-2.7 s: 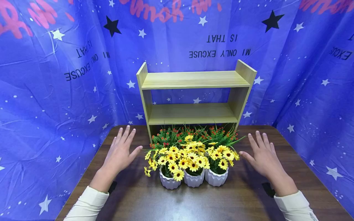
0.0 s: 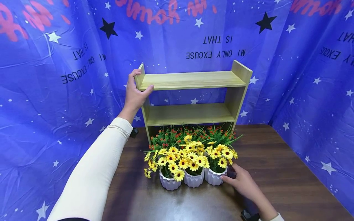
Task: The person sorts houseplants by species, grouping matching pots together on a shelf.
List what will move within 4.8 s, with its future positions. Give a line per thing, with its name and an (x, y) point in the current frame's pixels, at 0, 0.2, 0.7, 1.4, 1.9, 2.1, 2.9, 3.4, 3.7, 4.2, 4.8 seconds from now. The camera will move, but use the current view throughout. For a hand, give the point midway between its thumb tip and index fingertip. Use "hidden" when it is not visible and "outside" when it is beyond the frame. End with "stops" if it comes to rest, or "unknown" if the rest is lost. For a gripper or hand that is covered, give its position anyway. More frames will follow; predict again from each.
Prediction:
yellow daisies in white ribbed pot: (218, 165) (218, 165) (217, 165) (217, 164) (217, 164) (217, 165) (228, 149) (233, 134) (237, 116) (243, 87) (239, 69)
right hand: (223, 172) (221, 171) (220, 169) (219, 168) (219, 170) (219, 170) (229, 156) (234, 140) (238, 123) (244, 94) (241, 76)

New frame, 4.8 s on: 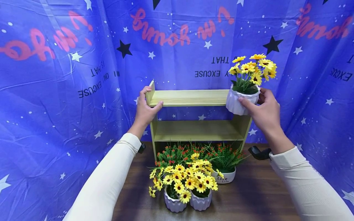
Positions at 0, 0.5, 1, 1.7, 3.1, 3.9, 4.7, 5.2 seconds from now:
yellow daisies in white ribbed pot: (247, 87) (243, 83) (238, 79) (234, 77) stops
right hand: (249, 93) (244, 91) (240, 87) (237, 83) (254, 134) (224, 180) (206, 189) (204, 191)

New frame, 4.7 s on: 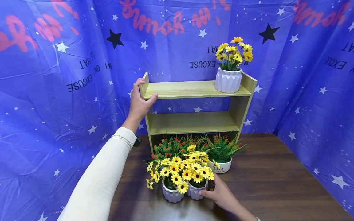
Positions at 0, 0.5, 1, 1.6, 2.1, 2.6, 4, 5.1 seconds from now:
yellow daisies in white ribbed pot: (197, 176) (197, 176) (197, 175) (197, 176) (197, 176) (198, 176) (204, 169) (219, 139)
right hand: (202, 181) (200, 183) (201, 182) (199, 183) (199, 183) (198, 182) (206, 178) (221, 148)

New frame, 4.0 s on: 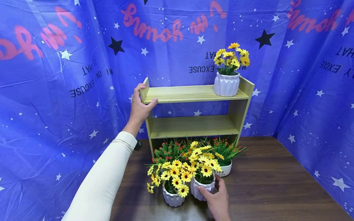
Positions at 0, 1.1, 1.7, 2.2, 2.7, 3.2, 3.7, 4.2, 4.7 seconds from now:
yellow daisies in white ribbed pot: (204, 172) (218, 141) (214, 102) (205, 84) (201, 79) (198, 75) (196, 72) stops
right hand: (206, 181) (220, 151) (217, 112) (208, 95) (204, 89) (200, 85) (198, 80) (200, 79) (209, 102)

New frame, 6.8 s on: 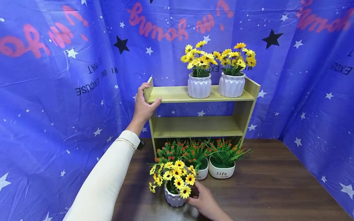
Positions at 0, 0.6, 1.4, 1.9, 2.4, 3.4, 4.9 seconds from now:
yellow daisies in white ribbed pot: (174, 183) (173, 183) (166, 184) (166, 184) (166, 184) (164, 184) (171, 179)
right hand: (186, 192) (182, 192) (172, 192) (178, 201) (175, 195) (168, 190) (177, 185)

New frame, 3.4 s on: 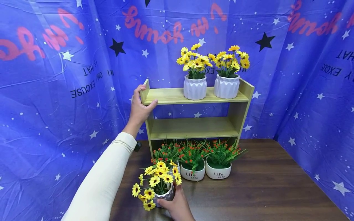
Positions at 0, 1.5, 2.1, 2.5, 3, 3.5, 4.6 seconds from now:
yellow daisies in white ribbed pot: (161, 185) (168, 180) (176, 157) (177, 131) (169, 97) (165, 87) (160, 79)
right hand: (165, 191) (174, 186) (182, 164) (181, 140) (174, 103) (170, 93) (165, 83)

